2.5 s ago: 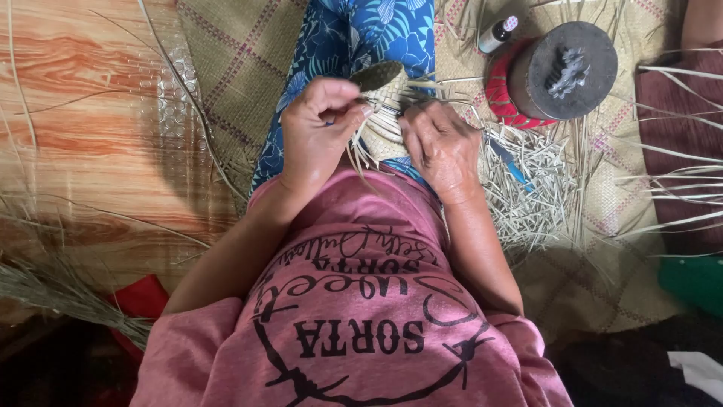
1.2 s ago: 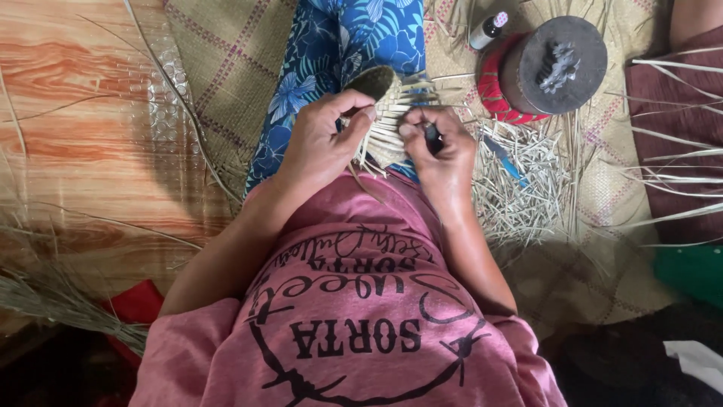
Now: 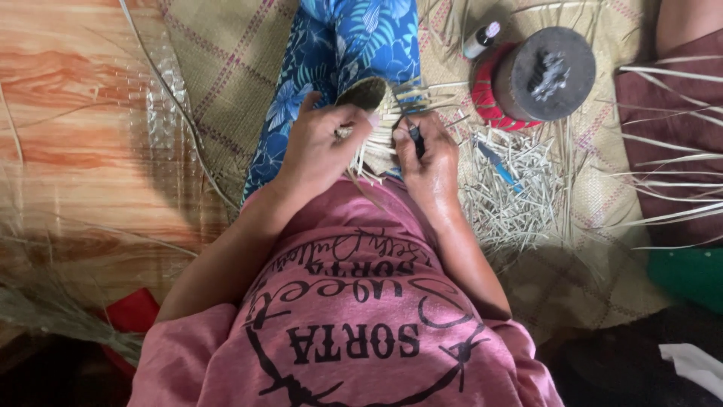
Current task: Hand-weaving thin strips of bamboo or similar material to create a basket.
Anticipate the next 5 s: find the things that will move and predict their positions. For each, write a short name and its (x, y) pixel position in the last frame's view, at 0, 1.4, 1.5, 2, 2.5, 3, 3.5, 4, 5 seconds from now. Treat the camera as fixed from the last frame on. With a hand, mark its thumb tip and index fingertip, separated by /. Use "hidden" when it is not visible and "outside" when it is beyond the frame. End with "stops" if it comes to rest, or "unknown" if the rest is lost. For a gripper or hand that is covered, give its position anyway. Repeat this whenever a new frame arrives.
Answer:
small woven straw basket: (373, 124) (433, 87) (432, 87) (420, 95) (419, 89) (411, 86) (377, 84) (390, 75) (394, 115)
black-handled metal weaving tool: (415, 133) (494, 112) (489, 110) (462, 108) (466, 100) (457, 97) (403, 66) hidden hidden
left hand: (371, 114)/(368, 137) (417, 105)/(430, 103) (418, 101)/(430, 111) (413, 116)/(418, 113) (414, 111)/(425, 97) (405, 104)/(412, 98) (366, 84)/(364, 87) (368, 76)/(361, 86) (370, 133)/(377, 127)
right hand: (399, 132)/(401, 134) (470, 93)/(471, 84) (455, 92)/(463, 87) (441, 119)/(450, 112) (453, 104)/(450, 90) (438, 96)/(442, 94) (397, 72)/(396, 60) (432, 32)/(442, 27) (642, 158)/(663, 143)

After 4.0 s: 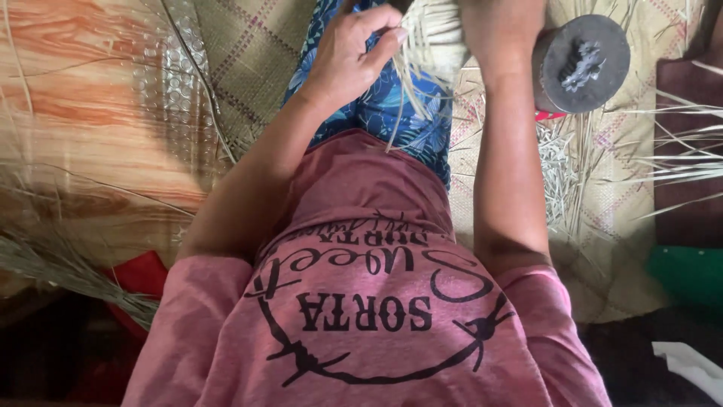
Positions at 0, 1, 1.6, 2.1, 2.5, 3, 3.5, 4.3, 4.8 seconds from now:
small woven straw basket: (427, 34) (427, 77) (406, 107) (414, 108) (416, 110) (417, 111) (419, 112) (415, 115) (413, 118)
black-handled metal weaving tool: hidden hidden (430, 115) (446, 121) (447, 130) (444, 128) (442, 123) (444, 129) (428, 123)
left hand: (403, 32)/(394, 44) (399, 95)/(407, 89) (378, 99)/(396, 92) (390, 104)/(403, 92) (390, 106)/(406, 94) (394, 106)/(416, 101) (397, 105)/(413, 115) (388, 110)/(409, 119) (395, 118)/(418, 95)
right hand: outside (678, 147)/(699, 134) (438, 122)/(442, 117) (455, 127)/(462, 126) (456, 133)/(461, 139) (451, 129)/(455, 134) (444, 129)/(449, 136) (436, 133)/(445, 127) (425, 130)/(436, 120)

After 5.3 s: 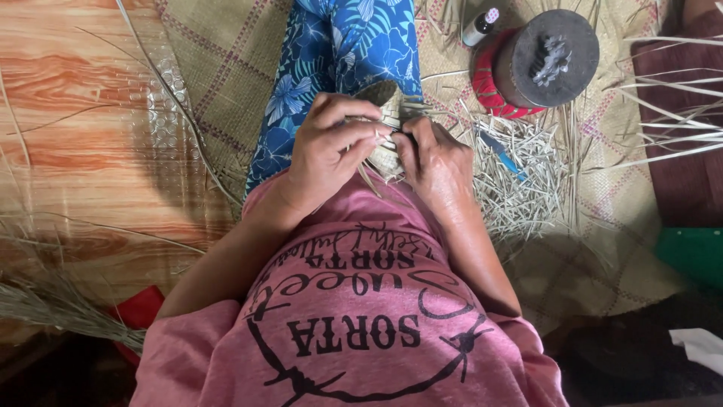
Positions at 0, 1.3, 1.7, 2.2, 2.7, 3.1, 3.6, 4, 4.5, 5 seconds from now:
left hand: (379, 133)/(386, 135) (357, 127)/(348, 101) (363, 126)/(359, 111) (366, 131)/(360, 123) (370, 125)/(355, 112) (368, 136)/(357, 117) (360, 129)/(361, 111) (366, 127)/(363, 114) (366, 127)/(360, 113) (368, 135)/(363, 112)

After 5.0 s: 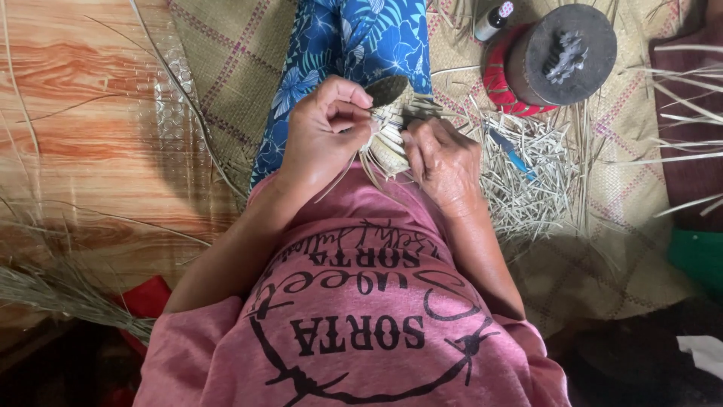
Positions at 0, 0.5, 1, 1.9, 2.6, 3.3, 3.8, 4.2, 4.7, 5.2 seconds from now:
black-handled metal weaving tool: (403, 128) (403, 127) (406, 127) (414, 129) (428, 149) (511, 157) (439, 145) (429, 146) (446, 110) (441, 128)
left hand: (372, 131)/(367, 108) (366, 126)/(367, 103) (374, 119)/(376, 105) (370, 112)/(384, 113) (377, 122)/(388, 121) (370, 125)/(383, 125) (378, 123)/(390, 130) (379, 140)/(386, 128) (375, 126)/(378, 126) (372, 124)/(377, 116)
right hand: (408, 131)/(415, 134) (406, 131)/(413, 135) (412, 132)/(416, 133) (413, 138)/(420, 142) (430, 147)/(434, 157) (490, 145)/(484, 143) (413, 141)/(413, 143) (414, 142)/(413, 146) (431, 113)/(427, 115) (492, 114)/(486, 100)

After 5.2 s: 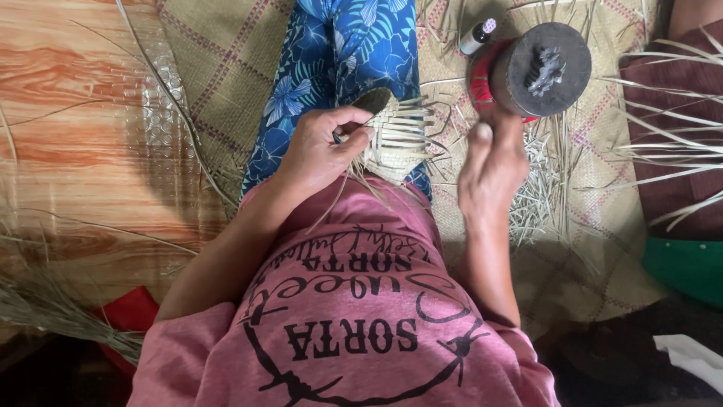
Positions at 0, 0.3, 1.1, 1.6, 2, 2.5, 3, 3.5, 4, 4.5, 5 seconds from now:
black-handled metal weaving tool: (433, 140) (430, 150) (420, 152) (417, 150) (411, 152) (412, 144) (404, 145) (395, 145) stops
left hand: (369, 135)/(374, 128) (374, 142)/(382, 137) (369, 139)/(386, 147) (369, 145)/(382, 153) (375, 141)/(382, 156) (381, 146)/(397, 114) (392, 144)/(402, 147) (378, 132)/(379, 126) (364, 140)/(364, 133) stops
right hand: (482, 127)/(476, 115) (435, 157)/(440, 159) (419, 161)/(424, 168) (416, 164)/(421, 167) (409, 157)/(414, 156) (412, 150)/(418, 148) (400, 150)/(409, 151) (395, 150)/(404, 151) (399, 153)/(405, 152) stops

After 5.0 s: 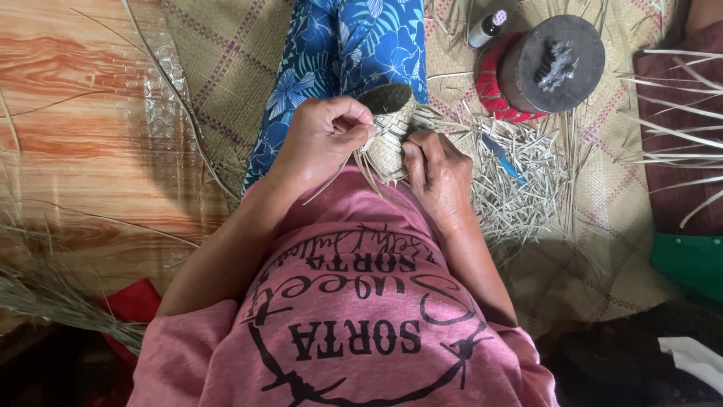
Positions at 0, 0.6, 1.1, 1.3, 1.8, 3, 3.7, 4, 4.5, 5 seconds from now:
left hand: (366, 135)/(375, 127) (366, 132)/(374, 124) (364, 130)/(373, 122) (365, 131)/(376, 121) (376, 120)/(379, 112) (379, 119)/(370, 122) (385, 118)/(392, 118) (390, 125)/(395, 125) (389, 135)/(401, 116) (392, 131)/(391, 112)
right hand: (410, 144)/(409, 146) (409, 145)/(409, 146) (411, 144)/(411, 147) (413, 143)/(413, 147) (414, 139)/(415, 139) (412, 140)/(416, 140) (416, 138)/(420, 140) (419, 140)/(420, 143) stops

